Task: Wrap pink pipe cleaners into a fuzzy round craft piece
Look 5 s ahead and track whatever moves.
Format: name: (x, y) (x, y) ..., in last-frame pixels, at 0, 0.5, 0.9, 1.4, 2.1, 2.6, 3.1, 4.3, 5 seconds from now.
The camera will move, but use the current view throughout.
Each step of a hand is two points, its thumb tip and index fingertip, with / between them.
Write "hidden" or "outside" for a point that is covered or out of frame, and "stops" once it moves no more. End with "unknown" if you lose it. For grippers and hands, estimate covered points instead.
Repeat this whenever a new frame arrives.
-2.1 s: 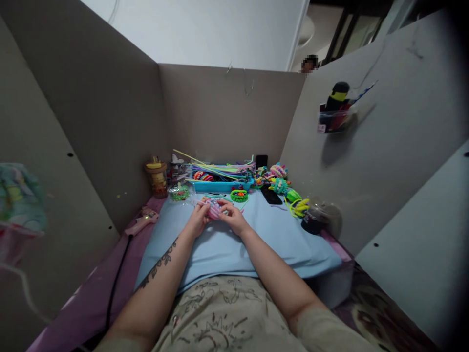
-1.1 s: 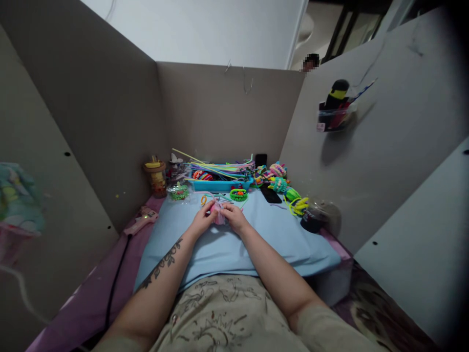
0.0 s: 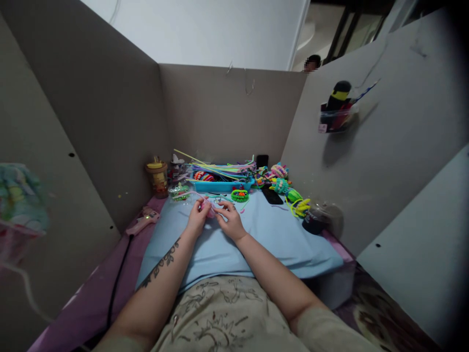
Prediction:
pink pipe cleaner craft piece: (210, 210) (210, 209) (210, 210) (217, 220) (219, 222) (217, 211) (217, 212) (214, 210) (217, 214)
left hand: (211, 203)/(209, 198) (209, 202)/(207, 197) (209, 201)/(209, 197) (216, 212)/(221, 208) (222, 219)/(224, 209) (221, 218)/(216, 201) (222, 218)/(216, 202) (216, 209)/(215, 200) (220, 213)/(220, 203)
right hand: (217, 215)/(212, 211) (215, 218)/(210, 210) (217, 214)/(216, 213) (232, 202)/(230, 198) (229, 198)/(225, 200) (224, 202)/(221, 205) (223, 202)/(220, 203) (223, 209)/(222, 211) (219, 217)/(221, 217)

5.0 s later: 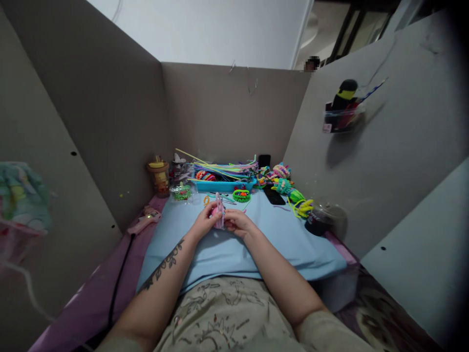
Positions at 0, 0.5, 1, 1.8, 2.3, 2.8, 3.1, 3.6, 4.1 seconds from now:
pink pipe cleaner craft piece: (218, 214) (218, 215) (216, 214) (207, 208) (217, 214) (219, 215) (210, 206) (218, 214) (220, 214)
left hand: (221, 213)/(222, 203) (221, 213)/(220, 200) (220, 211)/(217, 197) (209, 203)/(207, 196) (221, 213)/(222, 204) (221, 212)/(221, 204) (210, 203)/(208, 196) (216, 208)/(214, 204) (219, 212)/(217, 206)
right hand: (221, 217)/(223, 217) (222, 219)/(224, 218) (219, 220)/(222, 219) (221, 243)/(212, 247) (234, 178)/(233, 181) (225, 176)/(226, 176) (214, 205)/(215, 201) (222, 209)/(219, 209) (223, 207)/(222, 207)

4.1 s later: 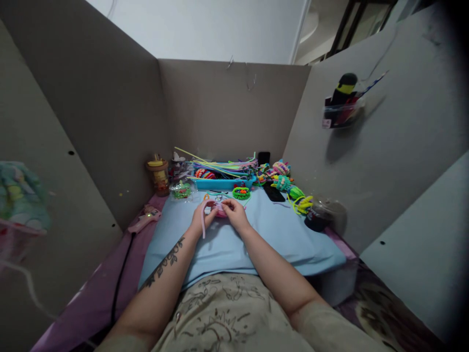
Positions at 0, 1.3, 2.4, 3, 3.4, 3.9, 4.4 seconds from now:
right hand: (223, 205)/(222, 204) (217, 214)/(215, 208) (219, 209)/(217, 208) (222, 203)/(223, 208) (223, 205)/(226, 211) (219, 210)/(221, 214) (220, 210)/(223, 213)

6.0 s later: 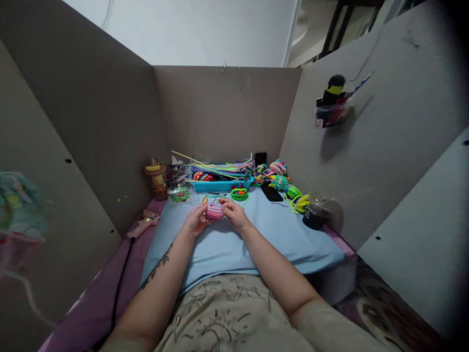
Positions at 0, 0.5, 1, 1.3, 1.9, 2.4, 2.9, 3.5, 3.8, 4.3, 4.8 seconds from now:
pink pipe cleaner craft piece: (214, 210) (214, 212) (216, 212) (219, 212) (218, 210) (218, 207) (217, 207) (215, 207) (221, 203) (223, 206) (220, 203)
right hand: (221, 208)/(223, 212) (219, 210)/(218, 210) (219, 211)/(217, 207) (220, 215)/(219, 211) (221, 207)/(217, 205) (231, 196)/(219, 200) (223, 205)/(221, 203) (221, 206)/(220, 207) (228, 200)/(226, 199) (230, 200)/(224, 199) (228, 201)/(228, 202)

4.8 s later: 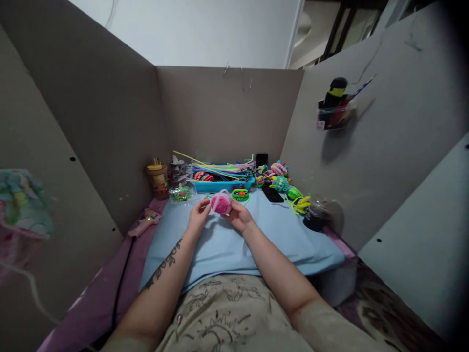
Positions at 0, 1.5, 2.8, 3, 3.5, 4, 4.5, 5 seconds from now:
pink pipe cleaner craft piece: (221, 203) (215, 210) (212, 208) (211, 208) (214, 209) (212, 208) (214, 210) (218, 214)
left hand: (213, 205)/(211, 202) (210, 203)/(210, 206) (206, 203)/(204, 204) (207, 203)/(204, 204) (211, 204)/(206, 205) (208, 202)/(204, 204) (213, 205)/(209, 206) (221, 215)/(217, 212)
right hand: (229, 201)/(229, 202) (220, 210)/(221, 212) (223, 207)/(220, 205) (217, 211)/(218, 205) (218, 211)/(221, 210) (219, 209)/(219, 207) (220, 209)/(218, 208) (219, 210)/(221, 214)

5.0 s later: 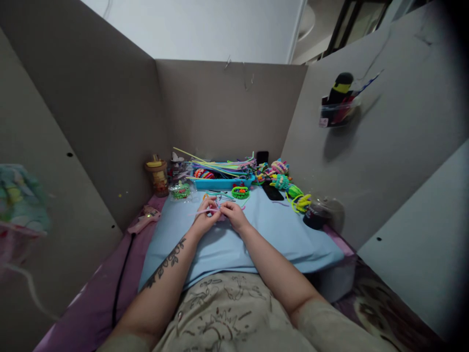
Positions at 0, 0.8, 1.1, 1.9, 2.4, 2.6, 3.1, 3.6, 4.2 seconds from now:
pink pipe cleaner craft piece: (218, 211) (220, 213) (217, 212) (222, 219) (222, 220) (219, 214) (215, 207) stops
left hand: (221, 213)/(217, 209) (221, 214)/(220, 209) (219, 210)/(217, 201) (223, 216)/(227, 208) unknown

